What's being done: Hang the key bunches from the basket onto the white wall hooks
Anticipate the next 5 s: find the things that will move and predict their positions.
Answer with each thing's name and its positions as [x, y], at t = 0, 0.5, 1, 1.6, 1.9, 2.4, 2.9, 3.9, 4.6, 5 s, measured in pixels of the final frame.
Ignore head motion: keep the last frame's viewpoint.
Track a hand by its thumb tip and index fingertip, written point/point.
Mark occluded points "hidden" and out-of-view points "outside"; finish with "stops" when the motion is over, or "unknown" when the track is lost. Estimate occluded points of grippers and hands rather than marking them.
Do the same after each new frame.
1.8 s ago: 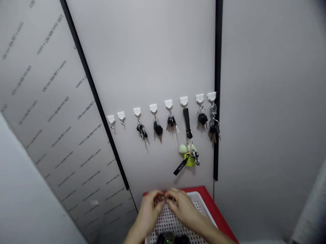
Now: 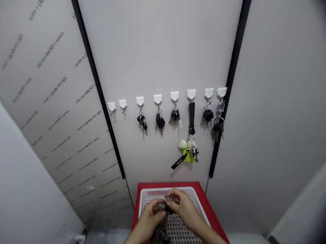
key bunch with olive-green tag: [160, 235] [160, 235] [160, 235] [160, 235] [160, 235] [160, 235] [160, 235] [161, 221] [151, 217] [156, 207]
small black key bunch: [169, 207] [164, 196] [149, 176] [141, 173] [130, 145] [124, 120] stops
left hand: [167, 215]/[168, 206] [160, 199]/[163, 201] [150, 182]/[150, 180] [137, 170]/[137, 172] [124, 138]/[125, 140] [118, 114]/[120, 114] [134, 179]/[137, 176] [151, 228]/[154, 220] [145, 198]/[145, 195] [142, 193]/[144, 188]
right hand: [169, 204]/[166, 199] [159, 192]/[155, 188] [150, 169]/[152, 166] [146, 160]/[148, 159] [132, 153]/[128, 143] [122, 128]/[117, 116] [148, 190]/[143, 182] [166, 218]/[163, 213] [155, 208]/[153, 214] [154, 194]/[154, 199]

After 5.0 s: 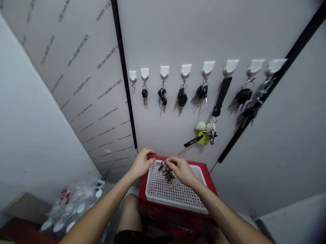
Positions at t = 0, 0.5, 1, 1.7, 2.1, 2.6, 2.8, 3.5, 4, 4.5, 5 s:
key bunch with olive-green tag: [167, 172] [152, 138] [127, 93] [132, 100] [132, 100] [132, 100] [132, 100] [128, 92] [131, 88] [169, 178] [170, 183]
black key bunch with silver rings: [162, 97] [162, 97] [162, 97] [162, 97] [162, 97] [162, 97] [162, 97] [162, 93] [155, 94] [172, 169] [181, 180]
left hand: [155, 160]/[157, 156] [149, 125]/[150, 128] [128, 81]/[130, 83] [127, 103]/[127, 102] [164, 134]/[152, 110] [179, 117]/[160, 82] [149, 113]/[144, 98] [129, 93]/[127, 90] [135, 92]/[137, 86] [167, 178]/[173, 169] [149, 93]/[144, 92]
right hand: [166, 163]/[165, 166] [155, 128]/[151, 124] [132, 98]/[128, 88] [152, 127]/[149, 122] [180, 140]/[180, 121] [188, 114]/[209, 77] [168, 119]/[165, 106] [163, 90]/[163, 89] [160, 88]/[155, 90] [176, 170]/[172, 173] [179, 96]/[184, 89]

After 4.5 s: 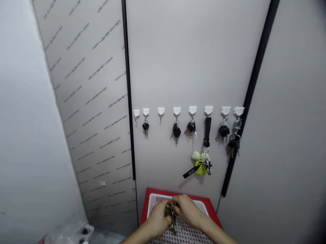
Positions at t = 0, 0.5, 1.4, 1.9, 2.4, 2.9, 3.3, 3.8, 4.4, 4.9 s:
key bunch with olive-green tag: [171, 218] [175, 229] stops
small black key bunch: [146, 127] [146, 126] [171, 187] [209, 220] [209, 220] [209, 220] [209, 220] hidden hidden hidden
black key bunch with silver rings: [173, 207] [184, 223] [184, 223] [184, 223] [184, 223] [184, 223] [184, 223] hidden hidden hidden
key bunch with wide black heads: [176, 131] [177, 130] [178, 190] [212, 231] [212, 231] [212, 231] [212, 231] [212, 231] hidden hidden
black key bunch with long silver key: [192, 127] [192, 127] [192, 127] [192, 127] [193, 111] [195, 116] [201, 116] [179, 206] hidden hidden
black strap keychain with green charms: [202, 160] [202, 160] [202, 160] [202, 160] [203, 145] [202, 159] [197, 178] [193, 226] [190, 235] [190, 235]
black key bunch with large ring: [224, 131] [224, 131] [224, 131] [224, 131] [224, 131] [224, 131] [224, 131] [224, 131] [226, 128] [219, 126]
left hand: [168, 219]/[174, 207] [149, 128]/[145, 126] [173, 193]/[178, 188] [188, 140]/[183, 133] [193, 110]/[193, 111] [191, 110]/[193, 112] [198, 110]/[198, 113] [177, 196]/[178, 204] [235, 132]/[228, 129] [226, 128]/[224, 131]
right hand: [178, 207]/[173, 211] [173, 131]/[177, 126] [177, 185]/[171, 188] [210, 141]/[209, 137] [207, 114]/[204, 119] [204, 131]/[200, 135] [202, 151]/[195, 154] [206, 195]/[200, 195] [239, 132]/[236, 130] [237, 130]/[231, 130]

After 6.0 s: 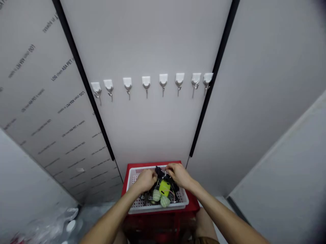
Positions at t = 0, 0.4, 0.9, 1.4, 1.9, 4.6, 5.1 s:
black key bunch with metal carabiner: [168, 176] [167, 176] [165, 176] [164, 176] [158, 174] [205, 165] [221, 171]
left hand: [155, 177]/[156, 179] [159, 124]/[162, 141] [168, 106]/[171, 129] [160, 180]/[160, 179] [158, 186]/[159, 185] unknown
right hand: [168, 171]/[166, 174] [183, 122]/[181, 139] [194, 105]/[188, 127] [171, 179]/[173, 183] [164, 179]/[162, 174] [204, 174]/[205, 170] [220, 177]/[222, 174]

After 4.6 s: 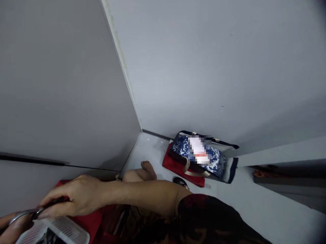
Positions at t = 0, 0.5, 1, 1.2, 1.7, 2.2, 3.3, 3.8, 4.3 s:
black key bunch with metal carabiner: [31, 214] [29, 221] outside hidden hidden hidden hidden hidden hidden
right hand: [43, 226]/[42, 216] [38, 234]/[38, 225] unknown

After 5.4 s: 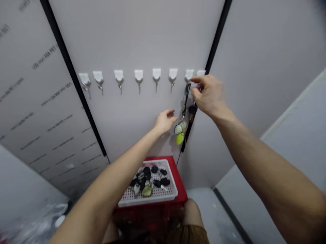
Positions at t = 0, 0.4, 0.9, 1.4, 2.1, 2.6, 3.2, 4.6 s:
small black key bunch: [163, 172] [163, 172] [163, 172] [163, 172] [163, 172] [163, 172] [161, 173] [155, 94]
black key bunch with long silver key: [155, 169] [153, 170] [149, 173] [151, 159] [173, 91] [172, 97] [174, 97] hidden
left hand: [177, 121]/[175, 114] [145, 172]/[147, 169] [144, 176]/[147, 172] [149, 162]/[150, 155] [171, 94]/[170, 91] [159, 124]/[158, 119] [146, 179]/[149, 175] [157, 95]/[157, 94]
right hand: [192, 93]/[187, 86] [157, 170]/[154, 169] [152, 168]/[151, 170] [152, 155]/[152, 158] [177, 83]/[173, 82] [175, 102]/[171, 98] [164, 172]/[162, 174] [159, 88]/[156, 87]

